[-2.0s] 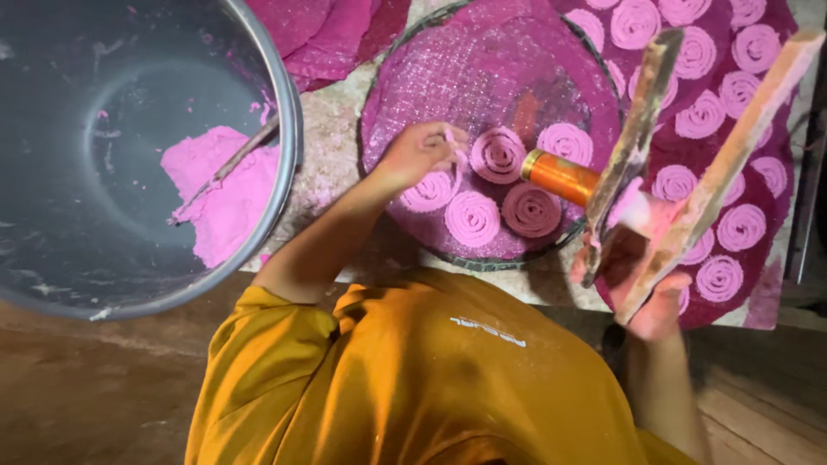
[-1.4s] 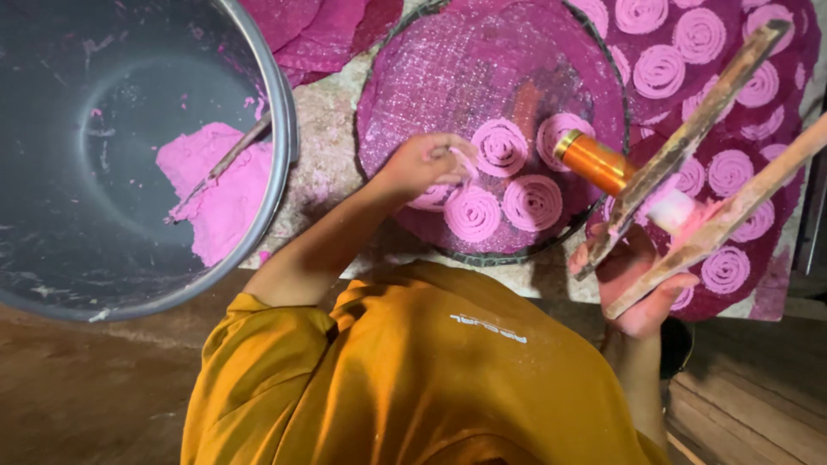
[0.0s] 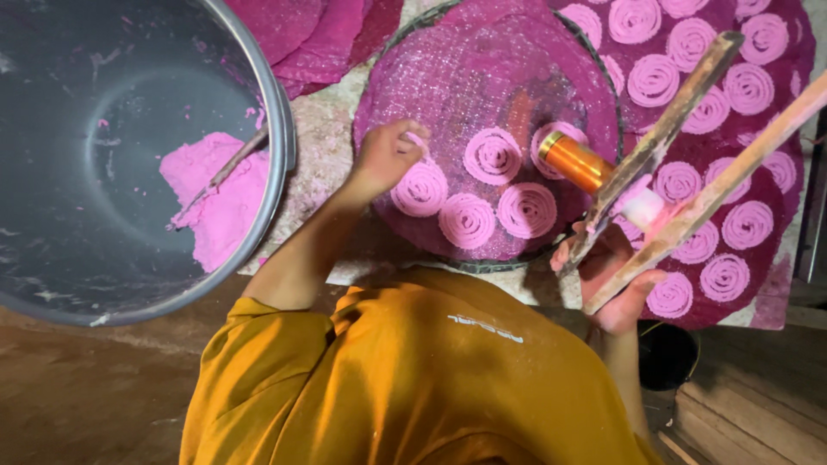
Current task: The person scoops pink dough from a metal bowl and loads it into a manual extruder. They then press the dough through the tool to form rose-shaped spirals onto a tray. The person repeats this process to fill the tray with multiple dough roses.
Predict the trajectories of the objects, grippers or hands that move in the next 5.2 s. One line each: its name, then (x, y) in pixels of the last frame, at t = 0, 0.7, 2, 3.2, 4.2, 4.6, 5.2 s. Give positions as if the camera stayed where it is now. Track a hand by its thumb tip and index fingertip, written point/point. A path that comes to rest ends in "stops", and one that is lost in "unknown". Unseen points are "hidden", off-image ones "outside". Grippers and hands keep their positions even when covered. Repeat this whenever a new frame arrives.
wooden-handled extruder barrel with orange tube: (619, 183) (615, 167) (613, 148) (454, 182) (403, 179) (393, 182) (411, 176)
wooden-handled white plunger: (685, 222) (687, 199) (675, 185) (532, 163) (446, 157) (438, 156) (457, 156)
left hand: (421, 150)/(424, 136) (197, 154)/(172, 130) (407, 154)/(430, 147) (348, 133)/(380, 75) (290, 88)/(325, 98) (273, 84)/(316, 97) (295, 77)/(335, 88)
right hand: (670, 278)/(591, 230) (666, 267)/(591, 213) (661, 239)/(578, 198) (556, 207)/(520, 223) (500, 176)/(513, 205) (492, 177)/(494, 197) (512, 176)/(519, 210)

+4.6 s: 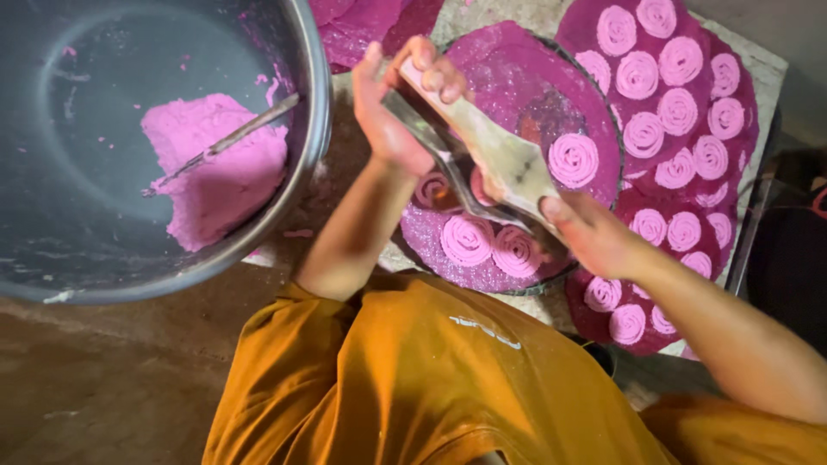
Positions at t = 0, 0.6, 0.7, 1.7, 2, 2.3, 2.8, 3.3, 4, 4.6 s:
wooden-handled extruder barrel with orange tube: (455, 178) (471, 177) (483, 157) (497, 233) (524, 211) (529, 194) (569, 186) (599, 210) (615, 209) (600, 190)
wooden-handled white plunger: (509, 164) (523, 168) (532, 144) (548, 227) (572, 206) (576, 193) (608, 194) (632, 225) (650, 230) (634, 202)
round tray with magenta mesh liner: (504, 156) (504, 156) (504, 156) (504, 156) (504, 156) (504, 156) (504, 156) (504, 156) (504, 156) (481, 161)
left hand: (370, 47)/(414, 74) (393, 47)/(432, 71) (403, 24)/(442, 47) (454, 102)/(484, 125) (480, 91)/(538, 94) (478, 198)/(498, 177) (479, 170)/(485, 166) (452, 163)/(473, 164) (409, 127)/(431, 84) (386, 179)/(371, 151)
right hand: (547, 195)/(528, 213) (560, 198)/(546, 229) (562, 178)/(552, 210) (591, 267)/(554, 289) (606, 248)/(567, 278) (604, 230)/(559, 247) (620, 239)/(564, 229) (632, 271)/(566, 252) (648, 279)/(584, 249) (637, 246)/(571, 237)

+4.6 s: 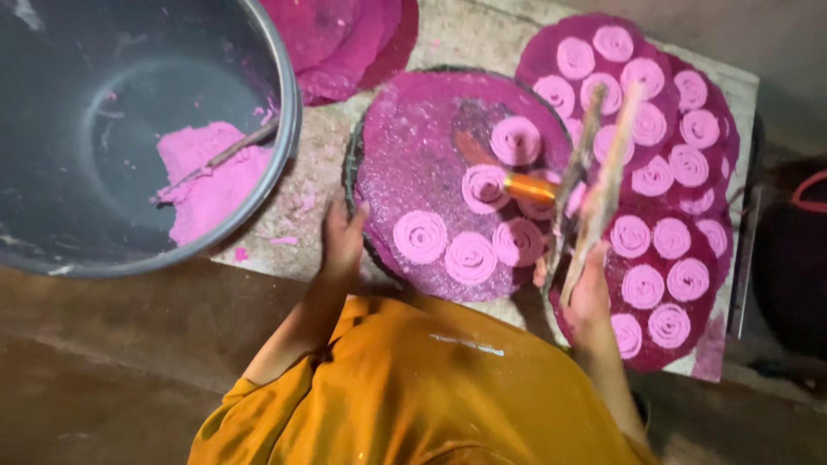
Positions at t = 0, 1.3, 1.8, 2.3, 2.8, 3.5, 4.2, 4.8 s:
wooden-handled extruder barrel with orange tube: (566, 194) (445, 155) (455, 150) (458, 149) (474, 164) (519, 134) (608, 192) (641, 205)
wooden-handled white plunger: (601, 201) (470, 137) (479, 129) (483, 131) (500, 148) (552, 129) (631, 196) (664, 213)
left hand: (367, 204)/(354, 181) (357, 61)/(385, 81) (366, 47)/(395, 65) (377, 51)/(403, 69) (390, 59)/(415, 82) (474, 168)/(487, 148) (442, 155)/(446, 142) (435, 165)/(445, 155)
right hand: (609, 245)/(548, 244) (500, 153)/(509, 174) (516, 141)/(527, 165) (518, 144)/(529, 171) (534, 160)/(541, 186) (579, 160)/(572, 191) (639, 237)/(596, 235) (667, 254)/(621, 247)

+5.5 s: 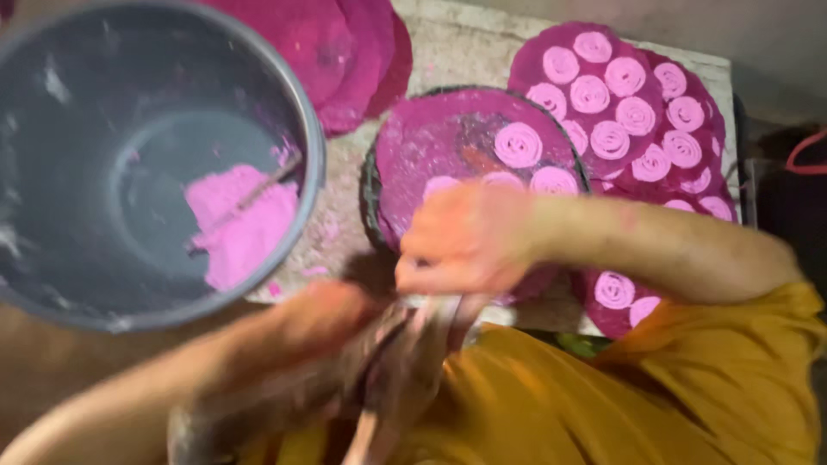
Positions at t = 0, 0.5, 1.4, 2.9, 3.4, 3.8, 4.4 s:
wooden-handled extruder barrel with orange tube: (342, 368) outside outside outside outside outside outside
wooden-handled white plunger: (411, 362) (114, 326) outside outside outside outside outside
thin dough scooping stick: (248, 200) (248, 200) hidden (159, 174) (168, 169) (173, 179) (186, 163)
left hand: (359, 352)/(381, 325) (34, 345)/(37, 315) outside outside outside outside outside
right hand: (445, 329)/(418, 278) (181, 286)/(168, 266) (133, 214)/(141, 199) outside (41, 221)/(11, 198) outside outside

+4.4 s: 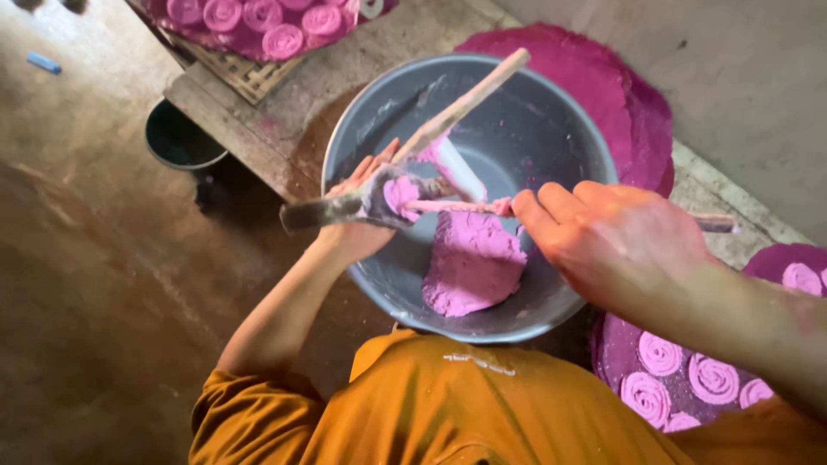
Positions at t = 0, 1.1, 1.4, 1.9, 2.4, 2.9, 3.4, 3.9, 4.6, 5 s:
wooden-handled extruder barrel with orange tube: (392, 198) (505, 266) (572, 305) (723, 368) outside outside (749, 367) (725, 343) (747, 344) (746, 336)
wooden-handled white plunger: (433, 134) (662, 250) (764, 370) (815, 418) outside outside (806, 401) (790, 362) (815, 364) (814, 353)
round tray with magenta mesh liner: (691, 355) (691, 355) (691, 355) (691, 355) (659, 327) (685, 344) (711, 347) stops
thin dough scooping stick: (530, 211) (525, 250) (523, 258) stops
left hand: (423, 206)/(422, 178) (514, 315)/(547, 272) (590, 335)/(590, 308) (748, 415)/(768, 401) (650, 258)/(637, 222) (613, 313)/(597, 279) (732, 276)/(748, 273) (727, 258)/(751, 255) (732, 241)/(756, 252) (736, 227)/(764, 241)
right hand: (539, 224)/(527, 209) (680, 289)/(671, 207) (700, 376)/(730, 338) outside/(815, 378) outside outside/(824, 438) outside/(749, 432) (810, 409)/(750, 428) outside/(791, 440) outside/(784, 434)

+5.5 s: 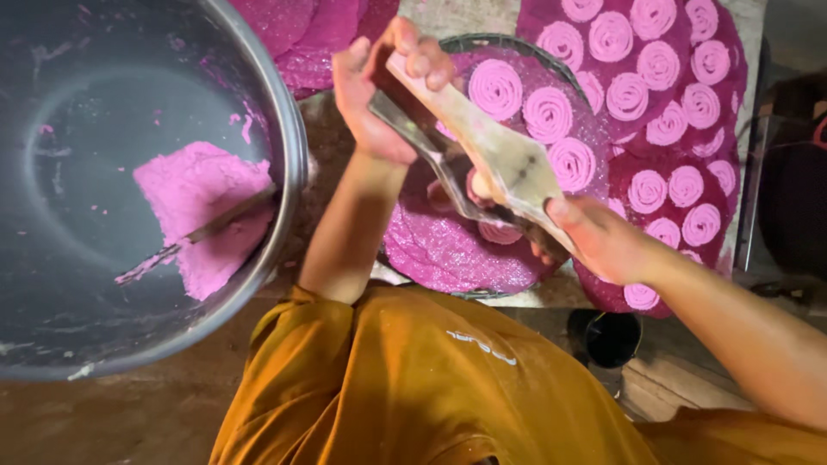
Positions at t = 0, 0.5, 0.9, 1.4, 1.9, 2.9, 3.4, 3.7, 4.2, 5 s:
wooden-handled extruder barrel with orange tube: (455, 183) (456, 167) (490, 157) (484, 203) (494, 228) (535, 194) (575, 205) (577, 225) (590, 227) (595, 203)
wooden-handled white plunger: (514, 167) (512, 155) (550, 145) (539, 194) (552, 232) (583, 201) (616, 225) (618, 248) (630, 255) (636, 231)
left hand: (360, 43)/(403, 52) (363, 18)/(406, 30) (418, 18)/(453, 28) (404, 70)/(440, 88) (454, 215)/(476, 158) (490, 199)/(507, 174) (468, 171)/(474, 162) (467, 179)/(473, 169) (439, 173)/(453, 170) (405, 155)/(410, 136)
right hand: (562, 203)/(531, 235) (551, 191)/(530, 227) (584, 179)/(571, 224) (582, 226)/(561, 264) (598, 273)/(540, 272) (610, 248)/(570, 244) (624, 273)/(564, 256) (618, 295)/(557, 266) (626, 304)/(559, 271) (639, 279)/(572, 252)

